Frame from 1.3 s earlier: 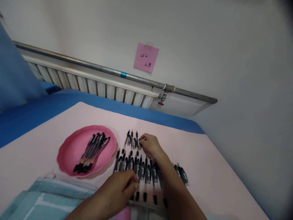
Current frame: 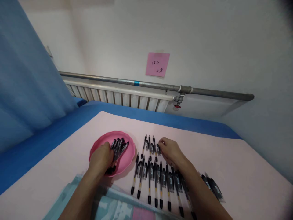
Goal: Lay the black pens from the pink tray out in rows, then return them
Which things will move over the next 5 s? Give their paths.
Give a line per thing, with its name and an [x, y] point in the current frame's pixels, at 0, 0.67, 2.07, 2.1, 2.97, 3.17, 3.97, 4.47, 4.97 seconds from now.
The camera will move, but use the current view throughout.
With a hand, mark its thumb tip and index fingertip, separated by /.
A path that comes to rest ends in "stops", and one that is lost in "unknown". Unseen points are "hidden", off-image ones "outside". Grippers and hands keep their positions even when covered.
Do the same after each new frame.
black pen: hidden [131, 152] [135, 156] [135, 156] [166, 145] [164, 147] [162, 150] stops
black pen cap: hidden [136, 137] [146, 144] [145, 146] hidden hidden [167, 145] [167, 144] [165, 145]
left hand: [111, 148]/[111, 148] [134, 146]/[134, 148] [136, 148]/[136, 146] [135, 148]/[135, 145] [138, 150]/[142, 150] [139, 151]/[143, 152] [140, 153]/[145, 155] [140, 153]/[145, 155] [142, 154]/[145, 155]
right hand: [160, 143]/[158, 145] [144, 136]/[139, 141] [141, 145]/[139, 145] [139, 148]/[136, 147] [166, 141]/[166, 145] [164, 143]/[163, 147] [162, 145]/[162, 148] [165, 144]/[161, 146] [165, 145]/[162, 143]

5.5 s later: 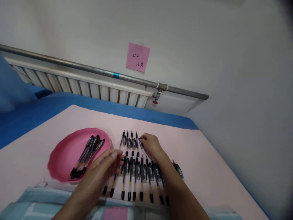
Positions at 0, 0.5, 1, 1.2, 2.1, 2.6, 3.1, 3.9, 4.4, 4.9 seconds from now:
black pen: hidden hidden hidden hidden [116, 155] [118, 155] [119, 154] [125, 155] [113, 155] [150, 137]
black pen cap: hidden hidden hidden hidden [116, 149] [118, 149] [120, 147] [127, 141] [124, 140] [159, 129]
left hand: [116, 152]/[121, 152] [79, 138]/[80, 139] [89, 146]/[85, 151] [86, 147]/[85, 152] [120, 154]/[121, 148] [122, 153]/[122, 147] [123, 149]/[125, 145] [125, 147]/[127, 150] [116, 145]/[118, 150] unknown
right hand: [142, 140]/[139, 139] [143, 136]/[141, 139] [141, 137]/[140, 140] [141, 137]/[140, 141] [118, 140]/[115, 147] [121, 141]/[118, 147] [122, 138]/[120, 145] [131, 130]/[128, 134] [118, 144]/[119, 146] [152, 128]/[152, 131]

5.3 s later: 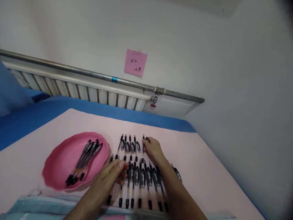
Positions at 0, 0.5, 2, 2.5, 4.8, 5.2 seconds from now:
black pen cap: [148, 140] [146, 143] [146, 148] [142, 147] stops
black pen: hidden hidden hidden hidden [167, 180] [154, 178]
black pen cap: hidden hidden hidden hidden [181, 158] [159, 170]
left hand: [122, 161]/[127, 166] [123, 161]/[128, 168] [127, 167]/[128, 176] [129, 169]/[130, 179] [173, 178]/[171, 181] [157, 164]/[160, 163]
right hand: [144, 139]/[145, 143] [142, 143]/[141, 146] [149, 145]/[147, 147] [146, 145]/[144, 146] [184, 157]/[176, 158] [158, 173]/[152, 167]

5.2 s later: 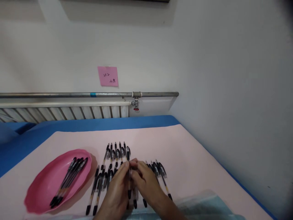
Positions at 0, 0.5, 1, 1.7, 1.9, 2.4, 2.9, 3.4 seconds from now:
black pen: [129, 175] [132, 171] [141, 169] [143, 176] [145, 173] [142, 145] [130, 157] [133, 160]
black pen cap: [134, 167] [131, 166] [128, 165] [131, 167] [134, 166] [129, 139] [119, 152] [151, 133]
left hand: [129, 162]/[135, 161] [132, 164]/[137, 162] [128, 162]/[128, 154] [132, 164]/[132, 158] [130, 162]/[132, 157] [126, 166]/[128, 168] [126, 166]/[128, 175] [127, 170]/[126, 183]
right hand: [133, 170]/[128, 166] [132, 177]/[127, 173] [139, 172]/[140, 172] [133, 174]/[134, 181] [135, 170]/[137, 177] [130, 144]/[132, 148] [120, 156]/[121, 157] [148, 133]/[151, 137]

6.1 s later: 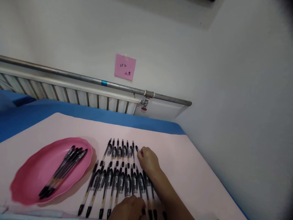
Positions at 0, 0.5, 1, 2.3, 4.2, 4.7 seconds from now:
black pen: hidden hidden hidden hidden [124, 175] [116, 174]
black pen cap: hidden hidden hidden hidden [143, 148] [123, 159]
right hand: [141, 151]/[140, 155] [142, 151]/[140, 152] [140, 150]/[137, 150] [141, 153]/[137, 153] [145, 144]/[139, 148] [119, 168]/[120, 165]

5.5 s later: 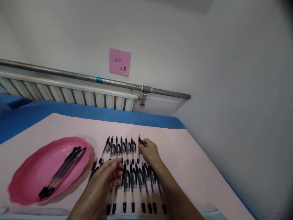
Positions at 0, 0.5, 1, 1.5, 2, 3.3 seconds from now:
left hand: [117, 160]/[120, 159] [117, 161]/[120, 160] [119, 162]/[120, 162] [119, 164]/[120, 163] [110, 158]/[111, 156] [87, 147]/[87, 154]

